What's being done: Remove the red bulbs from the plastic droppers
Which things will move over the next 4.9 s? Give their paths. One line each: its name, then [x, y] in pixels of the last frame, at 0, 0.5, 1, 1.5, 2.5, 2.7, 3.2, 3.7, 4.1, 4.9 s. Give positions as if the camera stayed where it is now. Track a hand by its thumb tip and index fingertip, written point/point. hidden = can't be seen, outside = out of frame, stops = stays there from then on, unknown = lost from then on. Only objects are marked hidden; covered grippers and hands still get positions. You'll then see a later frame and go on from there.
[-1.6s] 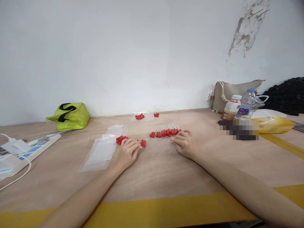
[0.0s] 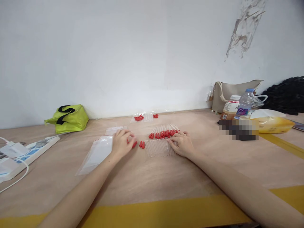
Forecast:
red dropper bulb: [150, 136] [149, 136] [148, 147] [151, 148] [150, 154] [123, 136] [118, 135] [118, 137] hidden hidden
clear dropper tube: hidden hidden [159, 144] [159, 148] [158, 153] [167, 142] [166, 140] [163, 148] hidden hidden
left hand: [133, 137]/[133, 137] [151, 134]/[147, 137] [145, 147]/[145, 147] [150, 150]/[153, 145] [143, 151]/[148, 154] [124, 139]/[128, 137] [118, 136]/[116, 133] [117, 134]/[117, 137] [122, 132]/[121, 134] [146, 136]/[144, 137]
right hand: [169, 140]/[170, 143] [173, 136]/[174, 140] [164, 148]/[163, 135] [161, 150]/[159, 147] [163, 152]/[161, 152] [168, 142]/[165, 141] [168, 140]/[166, 141] [162, 152]/[163, 145] [167, 140]/[166, 143] [171, 137]/[169, 135]

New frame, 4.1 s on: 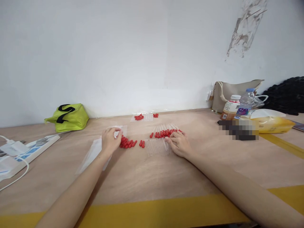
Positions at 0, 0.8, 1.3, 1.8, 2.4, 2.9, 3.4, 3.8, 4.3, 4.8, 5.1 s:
red dropper bulb: [152, 135] [147, 134] [150, 147] [152, 151] [141, 147] [123, 135] [124, 140] hidden hidden hidden hidden
clear dropper tube: hidden [153, 126] [159, 147] [159, 151] [170, 143] [165, 141] [161, 148] hidden hidden hidden hidden
red dropper bulb: hidden hidden hidden hidden hidden hidden hidden [156, 135] [156, 135] [155, 133] [147, 135]
left hand: [122, 131]/[121, 133] [146, 135]/[144, 136] [148, 148]/[148, 147] [152, 151]/[152, 152] [143, 149]/[145, 149] [123, 137]/[121, 131] [130, 140]/[127, 141] [131, 140]/[129, 140] [153, 135]/[150, 137] [155, 131]/[151, 133] [148, 137]/[147, 137]
right hand: [166, 139]/[166, 143] [170, 136]/[169, 134] [162, 149]/[160, 146] [161, 150]/[161, 150] [168, 143]/[167, 145] [166, 140]/[165, 141] [159, 151]/[160, 145] [158, 153]/[160, 145] [177, 131]/[178, 137] [176, 131]/[176, 137] [169, 138]/[171, 126]

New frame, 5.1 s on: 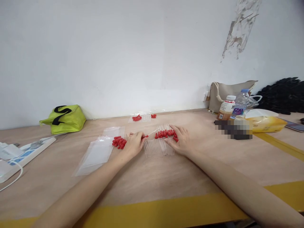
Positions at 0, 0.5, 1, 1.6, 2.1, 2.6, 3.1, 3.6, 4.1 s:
red dropper bulb: [145, 136] [149, 149] [151, 151] [151, 153] [138, 147] [133, 141] [135, 144] hidden hidden
clear dropper tube: [154, 131] [157, 148] [157, 151] [158, 153] [168, 144] [166, 141] [163, 147] hidden hidden
left hand: [146, 137]/[145, 138] [150, 150]/[149, 149] [150, 150]/[152, 151] [149, 152]/[151, 154] [139, 147]/[142, 147] [133, 142]/[133, 140] [138, 148]/[135, 145] [152, 139]/[150, 139] [161, 133]/[156, 135]
right hand: [167, 139]/[169, 127] [160, 149]/[157, 146] [160, 151]/[158, 150] [161, 152]/[160, 152] [166, 144]/[164, 144] [169, 139]/[168, 141] [162, 152]/[163, 144] [166, 141]/[168, 142] [172, 134]/[174, 140]

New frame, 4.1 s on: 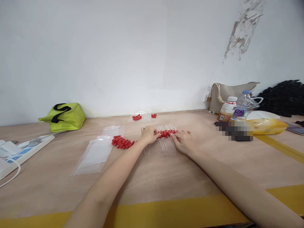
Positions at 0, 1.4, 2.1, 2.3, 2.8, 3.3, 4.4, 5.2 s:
red dropper bulb: [156, 133] [151, 153] [150, 154] [140, 153] [121, 135] [126, 143] hidden hidden
clear dropper tube: hidden [158, 153] [157, 153] [161, 148] [166, 139] [164, 147] hidden hidden
red dropper bulb: hidden [151, 135] [151, 135] [151, 135] [151, 135] [151, 135] [145, 138] [149, 153]
clear dropper tube: hidden [154, 129] [154, 129] [154, 129] [154, 129] [154, 129] [155, 135] [156, 152]
left hand: [161, 133]/[156, 135] [151, 153]/[150, 154] [150, 154]/[150, 157] [139, 152]/[143, 154] [119, 137]/[120, 132] [132, 143]/[131, 143] [146, 140]/[145, 140] [150, 154]/[151, 150]
right hand: [172, 134]/[174, 140] [160, 152]/[158, 152] [160, 153]/[159, 154] [165, 148]/[163, 149] [171, 139]/[170, 140] [164, 146]/[165, 144] [166, 144]/[166, 133] [158, 153]/[157, 153]

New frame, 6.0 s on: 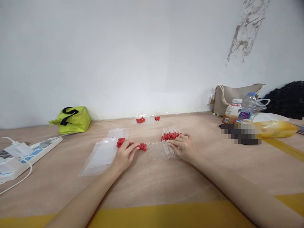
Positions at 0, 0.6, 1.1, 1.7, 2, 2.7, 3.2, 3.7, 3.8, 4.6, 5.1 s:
red dropper bulb: [139, 146] [123, 137] [121, 137] [119, 140] hidden hidden hidden hidden hidden hidden hidden
clear dropper tube: [170, 144] [167, 143] [164, 149] hidden hidden hidden hidden hidden hidden hidden hidden
red dropper bulb: hidden hidden hidden hidden hidden [154, 146] [155, 153] [155, 154] [155, 155] [144, 142] [115, 133]
clear dropper tube: hidden hidden hidden hidden hidden [163, 140] [162, 152] [161, 153] [161, 154] [170, 141] [166, 147]
left hand: [136, 148]/[139, 145] [123, 139]/[121, 136] [120, 137]/[118, 137] [116, 136]/[115, 136] [122, 135]/[121, 133] [159, 147]/[160, 148] [154, 153]/[154, 152] [151, 153]/[154, 154] [151, 153]/[154, 154] [142, 146]/[145, 141] [116, 136]/[113, 132]
right hand: [172, 143]/[169, 143] [168, 143]/[167, 144] [161, 154]/[165, 146] [178, 134]/[180, 136] [174, 136]/[175, 137] [164, 149]/[164, 142] [163, 152]/[162, 153] [164, 153]/[164, 154] [164, 154]/[164, 154] [172, 142]/[169, 142] [163, 149]/[164, 146]

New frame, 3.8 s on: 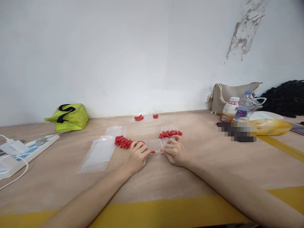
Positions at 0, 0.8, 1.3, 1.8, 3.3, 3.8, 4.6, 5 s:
red dropper bulb: [153, 153] [142, 140] [113, 131] [114, 138] hidden hidden hidden hidden
clear dropper tube: [159, 152] [168, 139] [164, 145] [162, 146] hidden hidden hidden hidden
red dropper bulb: hidden hidden hidden hidden [156, 137] [152, 152] [134, 136] [131, 138]
clear dropper tube: hidden hidden hidden hidden [164, 130] [159, 152] [166, 135] [165, 144]
left hand: [149, 151]/[152, 152] [140, 144]/[143, 139] [114, 134]/[111, 130] [113, 137]/[111, 138] [162, 137]/[164, 137] [152, 153]/[152, 153] [133, 138]/[136, 135] [131, 140]/[131, 136]
right hand: [162, 151]/[161, 152] [170, 140]/[167, 140] [160, 147]/[162, 144] [163, 141]/[166, 140] [165, 142]/[165, 136] [161, 152]/[160, 152] [171, 136]/[169, 137] [166, 144]/[165, 143]

